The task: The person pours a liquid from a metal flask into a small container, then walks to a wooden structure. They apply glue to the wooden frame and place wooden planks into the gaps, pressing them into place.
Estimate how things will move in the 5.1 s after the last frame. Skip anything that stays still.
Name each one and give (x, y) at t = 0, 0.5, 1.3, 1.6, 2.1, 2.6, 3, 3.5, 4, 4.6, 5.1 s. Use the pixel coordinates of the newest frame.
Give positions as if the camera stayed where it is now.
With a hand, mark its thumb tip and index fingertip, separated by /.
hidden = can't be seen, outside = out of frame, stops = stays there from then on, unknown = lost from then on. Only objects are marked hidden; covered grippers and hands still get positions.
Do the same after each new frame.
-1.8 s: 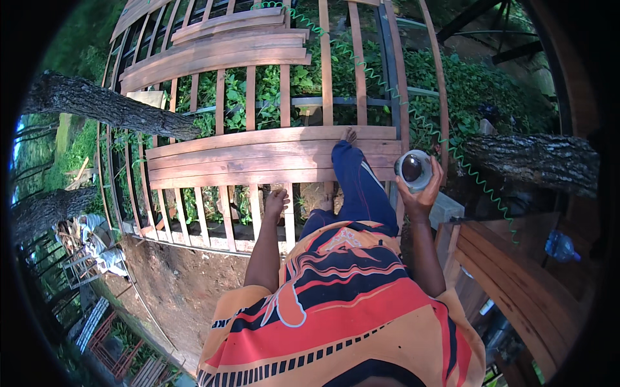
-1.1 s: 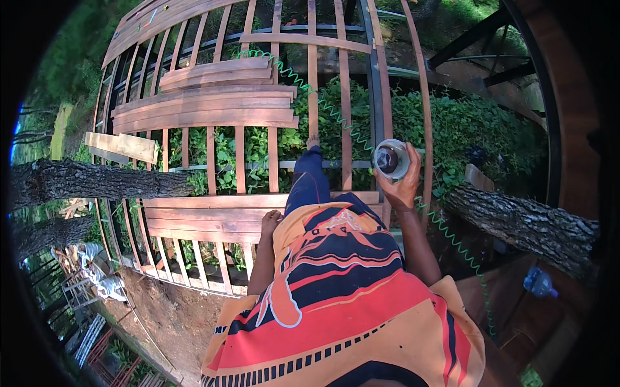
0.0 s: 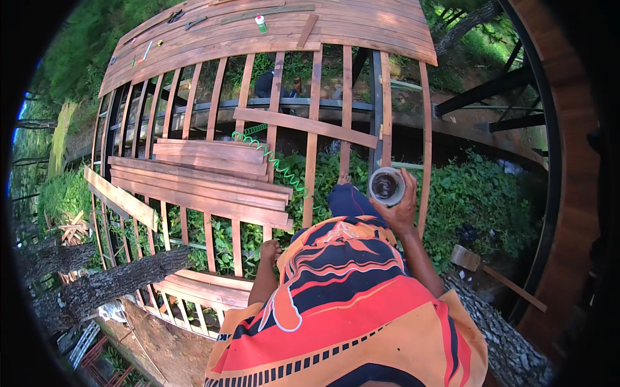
small clear plastic cup: (387, 186) (360, 55) outside outside outside outside outside outside (208, 18) (212, 29) (210, 26)
left hand: (276, 238)/(277, 239) (282, 189)/(284, 188) (256, 81)/(258, 86) (265, 79)/(268, 90) (249, 51)/(244, 63) (209, 35)/(208, 43) (197, 37)/(198, 41) (187, 29)/(182, 37) (182, 32)/(178, 35) (176, 32)/(173, 37) (176, 31)/(173, 36)
right hand: (372, 200)/(402, 169) (350, 83)/(370, 39) outside outside outside outside outside outside (208, 23)/(212, 16) (211, 33)/(216, 26) (206, 26)/(205, 23)

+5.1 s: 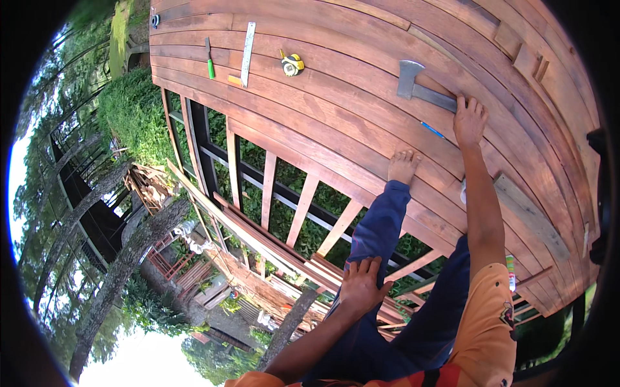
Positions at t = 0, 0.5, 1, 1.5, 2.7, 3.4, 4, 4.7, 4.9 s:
hatchet with dark handle: (428, 92) (395, 174) outside (425, 382) (400, 379) (387, 374) (405, 361) (435, 347) (431, 355)
left hand: (389, 282)/(377, 255) (369, 249)/(360, 223) (370, 259)/(373, 211) (490, 335)/(493, 314) (499, 341)/(499, 332) (455, 345)/(461, 338) (511, 282)/(525, 270) (519, 272)/(536, 270) (516, 276)/(532, 274)
right hand: (459, 116)/(461, 98) (406, 214)/(418, 202) outside/(386, 386) outside/(411, 386) outside outside/(380, 386) (412, 368)/(411, 366) (438, 346)/(436, 343) (433, 351)/(432, 349)

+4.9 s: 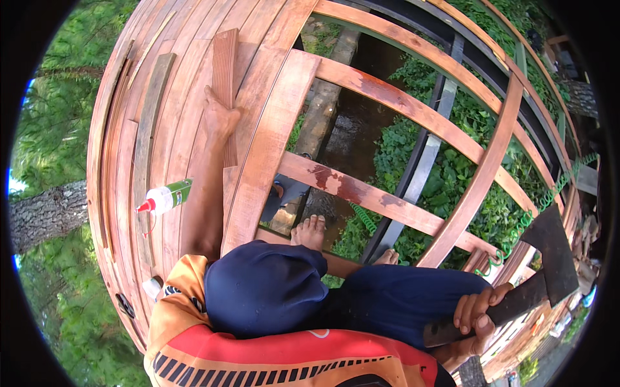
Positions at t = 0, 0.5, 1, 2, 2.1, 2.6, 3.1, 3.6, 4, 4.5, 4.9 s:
hatchet with dark handle: (523, 293) (523, 287) (507, 305) (500, 252) (496, 222) (404, 109) (350, 106) (354, 105) (357, 106) (357, 102) (372, 81)
short reddish wooden plank: (225, 97) (379, 152) (354, 137) (360, 143) (363, 141) (370, 140) (362, 147) (366, 146) (370, 143) (370, 143) (376, 135)
left hand: (243, 106)/(207, 87) (386, 164)/(386, 148) (362, 161)/(356, 137) (370, 171)/(366, 148) (372, 169)/(368, 150) (373, 153)/(374, 148) (367, 152)/(372, 140) (371, 158)/(374, 145) (377, 157)/(377, 147) (376, 155)/(378, 149) (380, 148)/(380, 144)
right hand: (484, 314)/(497, 297) (492, 300)/(505, 284) (474, 316)/(486, 305) (474, 275)/(479, 258) (485, 244)/(480, 228) (396, 130)/(409, 117) (360, 132)/(369, 110) (364, 128)/(367, 103) (366, 128)/(367, 105) (368, 123)/(369, 99) (377, 102)/(382, 85)

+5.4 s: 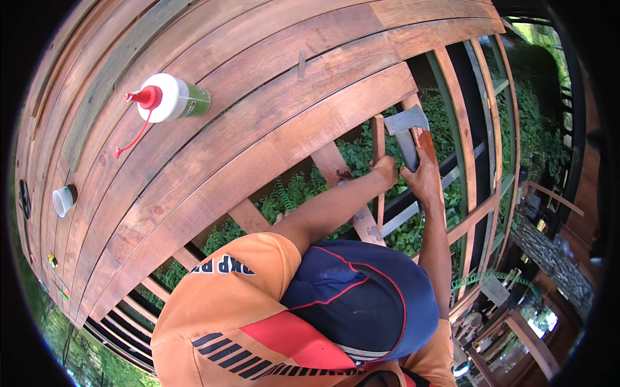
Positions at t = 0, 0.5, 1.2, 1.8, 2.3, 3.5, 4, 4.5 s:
hatchet with dark handle: (408, 143) (405, 144) (405, 143) (404, 142) (403, 143) (402, 146) (303, 69) (263, 77)
left hand: (377, 181)/(376, 177) (376, 183)/(377, 178) (376, 182)/(377, 178) (371, 187)/(375, 178) (368, 193)/(375, 182) (364, 194)/(374, 180) (377, 166)/(383, 165) (389, 168)/(386, 171)
right hand: (405, 169)/(415, 149) (401, 167)/(413, 149) (403, 163)/(417, 147) (403, 166)/(414, 145) (400, 167)/(413, 148) (396, 168)/(410, 154) (292, 94)/(313, 77) (341, 109)/(340, 97)

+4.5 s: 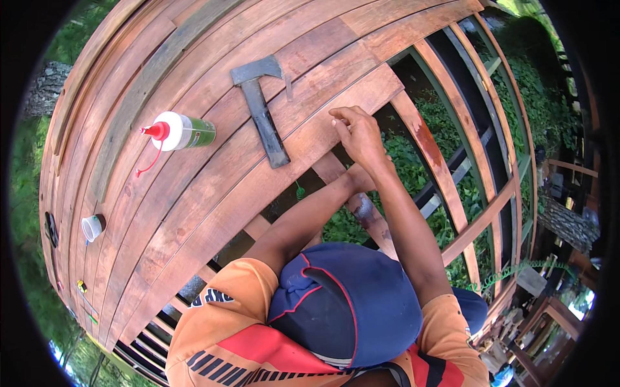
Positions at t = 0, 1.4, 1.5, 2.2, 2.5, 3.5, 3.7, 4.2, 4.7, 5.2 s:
left hand: (392, 169)/(390, 173) (389, 178)/(392, 172) (387, 187)/(390, 175) (383, 189)/(381, 183) (383, 187)/(382, 182) (378, 203)/(377, 181) (378, 201)/(378, 177) (380, 198)/(379, 177) (378, 195)/(382, 176) (363, 192)/(377, 163)
right hand: (331, 120)/(329, 109) (324, 65)/(332, 53) (366, 62)/(377, 56) (392, 65)/(391, 82) (390, 65)/(390, 80) (385, 64)/(380, 81) (385, 66)/(380, 81) (388, 66)/(383, 80) stops

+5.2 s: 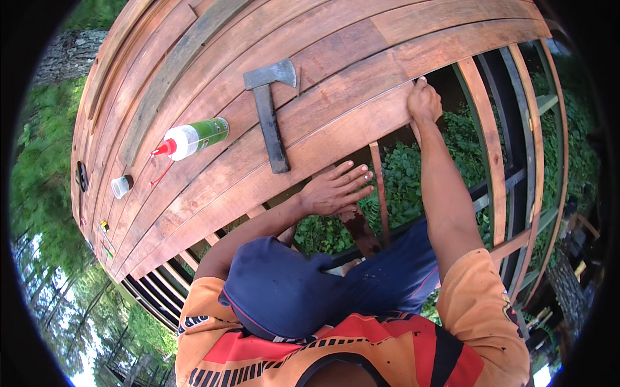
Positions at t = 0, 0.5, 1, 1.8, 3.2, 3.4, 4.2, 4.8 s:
short reddish wooden plank: (381, 193) (381, 192) (383, 187) (379, 191) (381, 186) (388, 157) (397, 137) (397, 139)
left hand: (358, 209)/(377, 186) (380, 183)/(380, 177) (384, 180)/(384, 176) (376, 181)/(375, 177) (382, 187)/(380, 180) (393, 160)/(392, 161) (402, 146)/(402, 153) (401, 147)/(402, 152)
right hand: (424, 78)/(420, 89) (424, 77)/(422, 89) (426, 76)/(425, 87) (419, 74)/(415, 87) (427, 75)/(438, 73) (431, 72)/(439, 71) stops

